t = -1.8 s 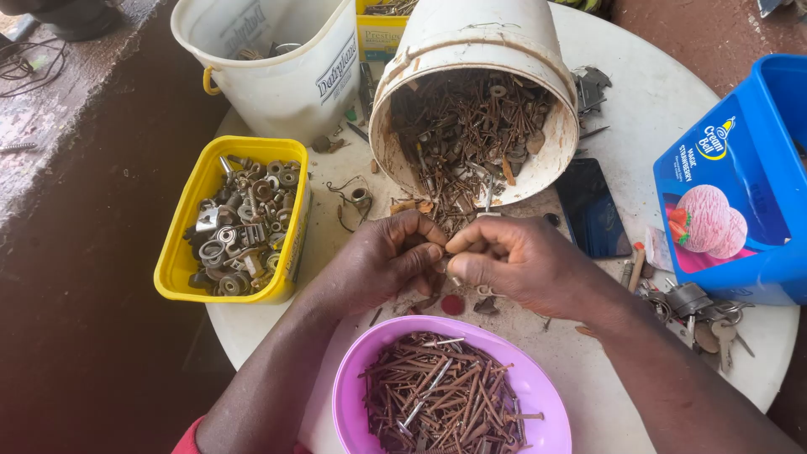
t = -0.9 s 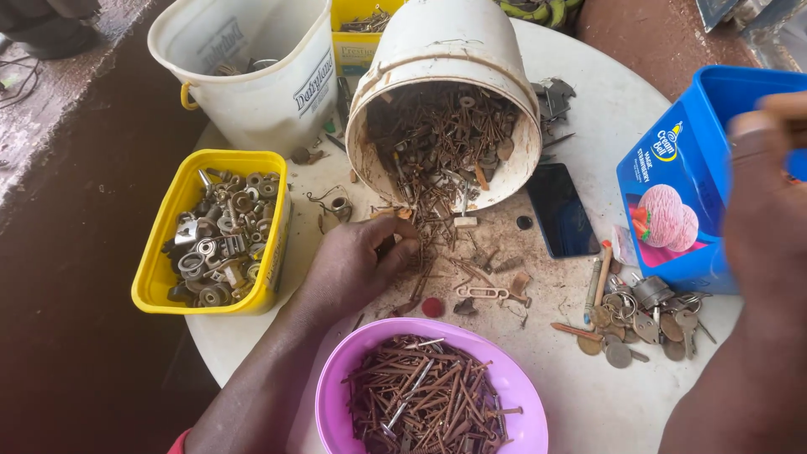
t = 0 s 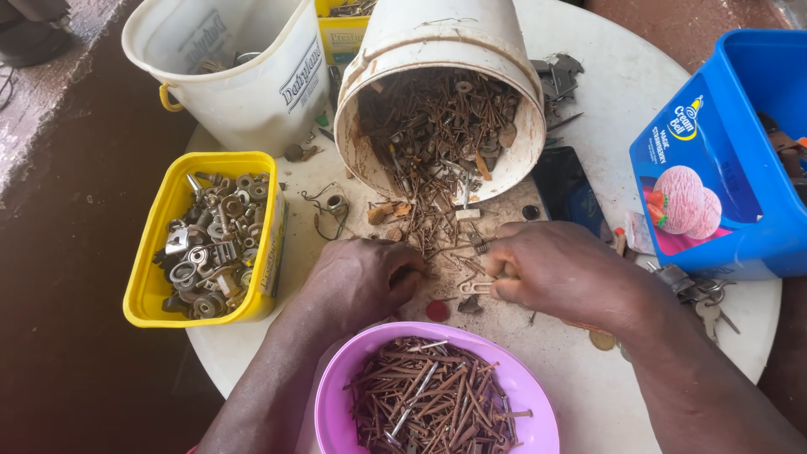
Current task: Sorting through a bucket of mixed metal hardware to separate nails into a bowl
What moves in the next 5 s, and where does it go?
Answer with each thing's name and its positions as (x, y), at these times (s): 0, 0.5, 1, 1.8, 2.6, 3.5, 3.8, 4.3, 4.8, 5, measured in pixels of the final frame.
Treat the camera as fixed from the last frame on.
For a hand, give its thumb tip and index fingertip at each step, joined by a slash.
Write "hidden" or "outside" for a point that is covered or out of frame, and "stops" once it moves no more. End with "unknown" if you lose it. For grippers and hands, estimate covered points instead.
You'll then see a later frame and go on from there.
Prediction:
beige plastic clip: (479, 288) (498, 253) hidden hidden hidden hidden (591, 292) (591, 292) (591, 292) hidden
thin rusty nail: hidden hidden hidden hidden (420, 256) (416, 234) (406, 233) (408, 241) stops
small rusty screw: hidden hidden hidden hidden hidden (459, 266) (462, 261) (460, 252) (464, 258) (490, 369)
left hand: (418, 280)/(412, 275) (417, 284)/(408, 278) (410, 283)/(414, 273) (409, 279)/(400, 273) (409, 265)/(406, 261) (398, 238)/(427, 223) (405, 248)/(426, 234) (416, 258)/(418, 244) (411, 253)/(411, 244) (410, 251)/(408, 244)
right hand: (498, 281)/(509, 283) (522, 259)/(504, 261) (569, 263)/(561, 250) (491, 263)/(494, 260) (477, 261)/(463, 262) (471, 263)/(463, 266) (480, 255)/(470, 260) (476, 245)/(464, 247) (473, 256)/(466, 258) (514, 374)/(500, 370)

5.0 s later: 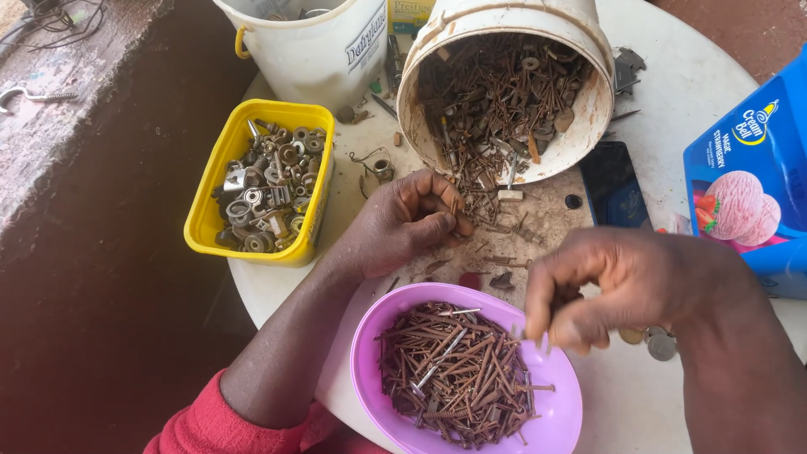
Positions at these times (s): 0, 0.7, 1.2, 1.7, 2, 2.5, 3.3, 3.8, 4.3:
small rusty screw: (530, 335) (531, 329) (535, 247) hidden hidden hidden hidden hidden hidden
left hand: (457, 219)/(457, 212) (458, 219)/(472, 196) (459, 224)/(459, 220) (464, 372)/(465, 349) (474, 360)/(470, 342) (462, 353)/(455, 356) (463, 346)/(455, 346) (462, 348)/(452, 346) (430, 295)/(441, 288)
right hand: (555, 342)/(538, 339) (545, 347)/(497, 332) (548, 256)/(524, 252) (537, 349)/(502, 340) (544, 211)/(536, 205) (494, 235)/(496, 233) (459, 179)/(483, 156) (493, 192)/(483, 190) (506, 192)/(484, 191)

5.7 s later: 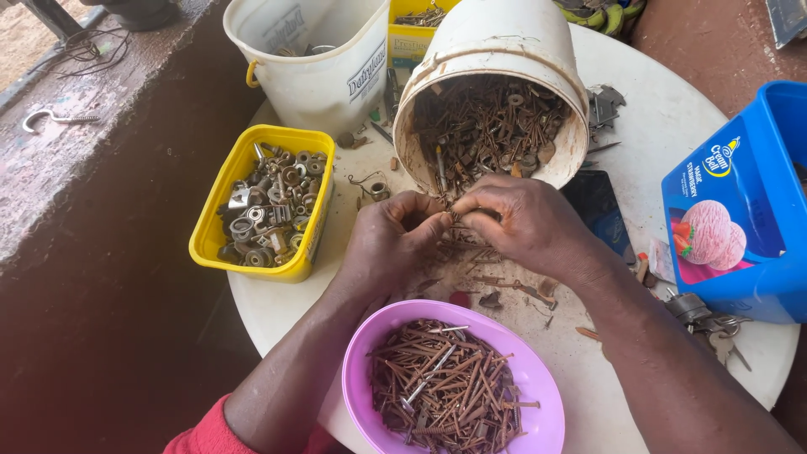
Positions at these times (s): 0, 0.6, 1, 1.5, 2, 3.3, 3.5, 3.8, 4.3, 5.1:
left hand: (446, 219)/(441, 216) (377, 205)/(374, 198) (266, 187)/(257, 179) (439, 235)/(446, 230) (461, 241)/(459, 239) (454, 207)/(458, 201) (454, 207)/(454, 202) (454, 210)/(454, 203) (448, 197)/(450, 196) (410, 170)/(425, 163)
right hand: (461, 211)/(455, 213) (487, 213)/(482, 231) (485, 321)/(485, 320) (494, 258)/(500, 257) (489, 257)/(497, 263) (472, 210)/(467, 191) (467, 214)/(468, 193) (464, 216)/(465, 200) (472, 225)/(468, 210) (467, 330)/(447, 309)

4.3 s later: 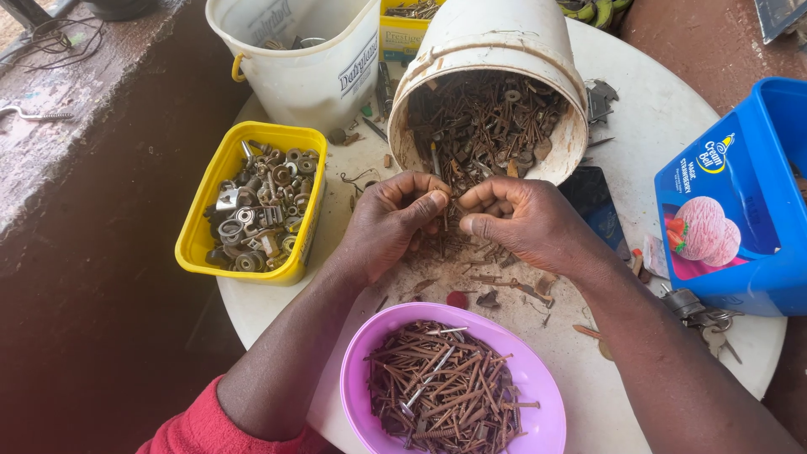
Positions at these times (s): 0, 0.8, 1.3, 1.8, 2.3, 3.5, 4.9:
left hand: (444, 197)/(445, 195) (405, 169)/(421, 162) (400, 168)/(416, 153) (400, 170)/(418, 158) (406, 174)/(426, 166) (406, 178)/(424, 174) (409, 183)/(427, 180)
right hand: (469, 224)/(463, 209) (469, 336)/(447, 313) (441, 243)/(446, 238) (466, 230)/(460, 232) (473, 236)/(463, 237) (457, 264)/(477, 265) (499, 257)/(481, 250)

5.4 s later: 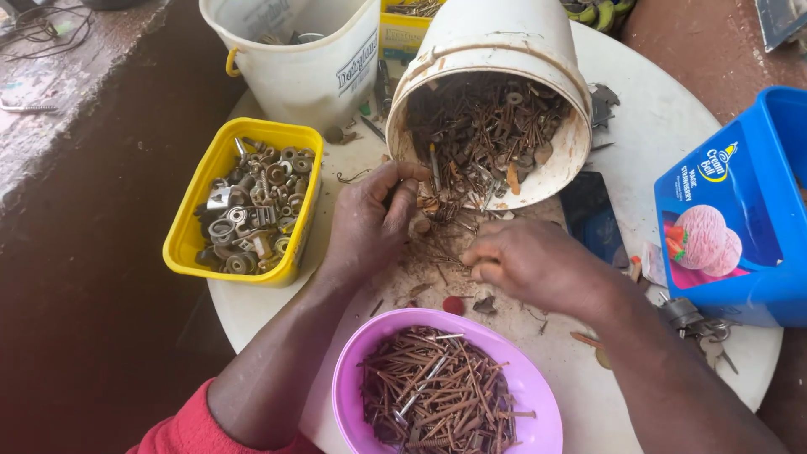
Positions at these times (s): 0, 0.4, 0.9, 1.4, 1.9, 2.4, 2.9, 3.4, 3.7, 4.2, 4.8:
right hand: (472, 264)/(470, 273) (521, 259)/(512, 260) (508, 252)/(513, 256) (506, 234)/(497, 245) (480, 263)/(469, 265) (474, 278)/(501, 283) (502, 245)/(502, 249) (467, 262)/(464, 261) (434, 276)/(445, 248) (437, 264)/(455, 249) (455, 256)/(458, 264)

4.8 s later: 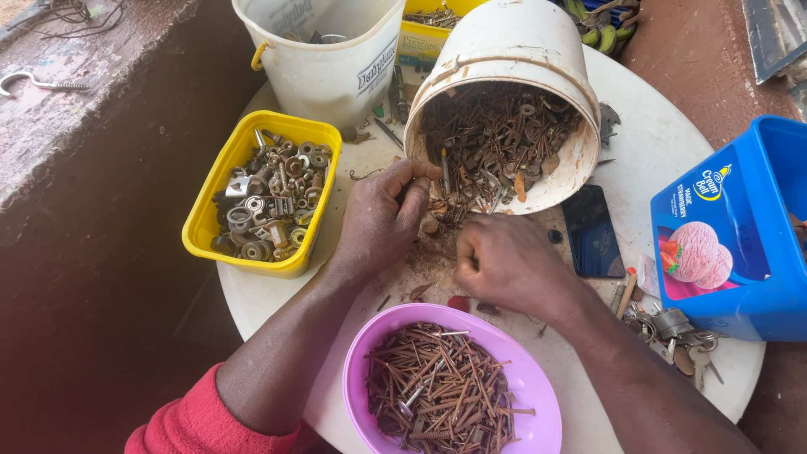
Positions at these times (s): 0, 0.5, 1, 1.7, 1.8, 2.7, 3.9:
left hand: (421, 181)/(439, 175) (422, 183)/(440, 178) (420, 182)/(439, 177) (422, 186)/(439, 177) (422, 184)/(438, 181) (433, 220)/(442, 212) (420, 203)/(417, 203)
right hand: (465, 257)/(467, 265) (466, 353)/(478, 357) (453, 260)/(469, 267) (476, 323)/(478, 332) (508, 266)/(496, 268) (482, 223)/(462, 210) (491, 218)/(464, 210)

